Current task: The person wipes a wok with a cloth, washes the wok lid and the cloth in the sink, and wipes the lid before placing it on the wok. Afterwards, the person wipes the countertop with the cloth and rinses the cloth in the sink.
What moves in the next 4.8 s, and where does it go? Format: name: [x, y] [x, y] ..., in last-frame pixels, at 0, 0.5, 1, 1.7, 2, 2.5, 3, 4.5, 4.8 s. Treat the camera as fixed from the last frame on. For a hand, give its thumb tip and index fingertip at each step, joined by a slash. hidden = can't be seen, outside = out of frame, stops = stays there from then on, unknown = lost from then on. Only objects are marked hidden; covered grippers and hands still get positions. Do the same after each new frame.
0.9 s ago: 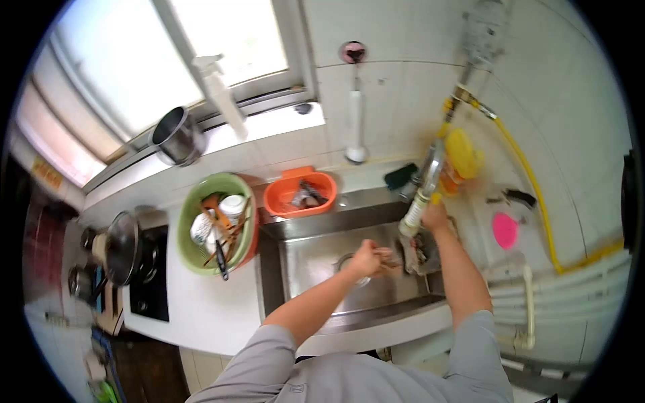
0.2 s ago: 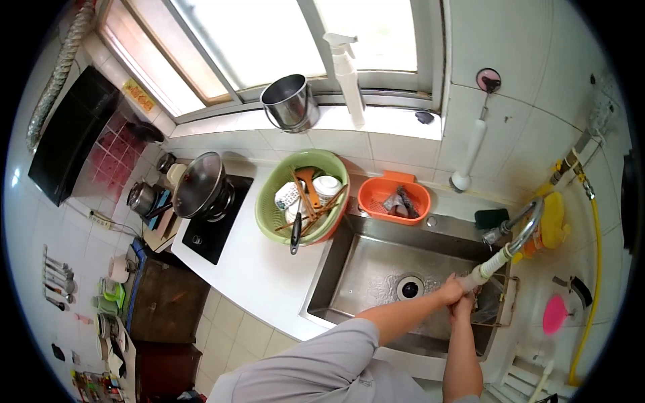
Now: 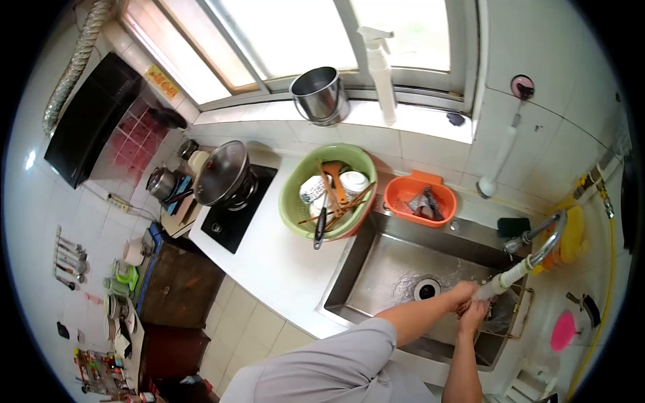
small brownish dishcloth: [466, 305] [475, 302] [468, 300] [434, 320] [421, 310] [398, 306] [406, 286] [396, 294] [386, 293]
left hand: [478, 287]/[481, 288] [486, 280]/[484, 281] [474, 286]/[473, 289] [434, 325]/[451, 299] [420, 308]/[422, 301] [392, 308]/[394, 306] [397, 295]/[408, 279] [386, 296]/[390, 293] [379, 299]/[381, 297]
right hand: [473, 294]/[470, 294] [488, 280]/[490, 281] [517, 253]/[519, 248] [430, 315]/[428, 309] [409, 321]/[412, 316] [394, 309]/[402, 299] [409, 291]/[406, 282] [396, 296]/[400, 293] [387, 294]/[391, 291]

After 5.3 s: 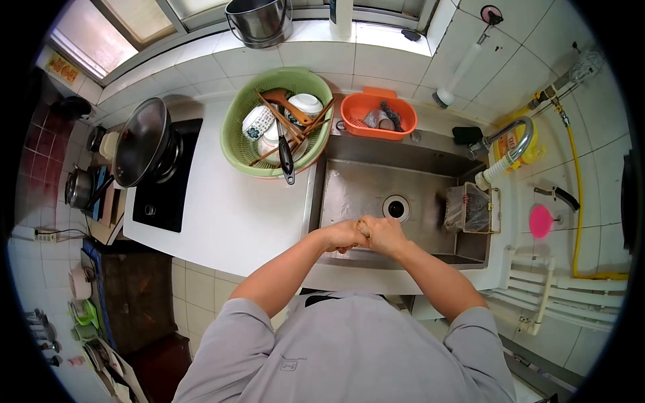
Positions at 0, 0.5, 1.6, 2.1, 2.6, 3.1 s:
small brownish dishcloth: [362, 233] [344, 227] [343, 225] [376, 222] [350, 241] [237, 283]
left hand: [367, 245]/[364, 243] [288, 211]/[291, 220] [347, 218]/[341, 218] [367, 225]/[362, 231] [341, 232]/[344, 230] [227, 262]/[246, 267]
right hand: [365, 236]/[365, 224] [340, 234]/[342, 233] [346, 231]/[343, 228] [388, 226]/[390, 210] [347, 238]/[342, 228] [218, 278]/[221, 280]

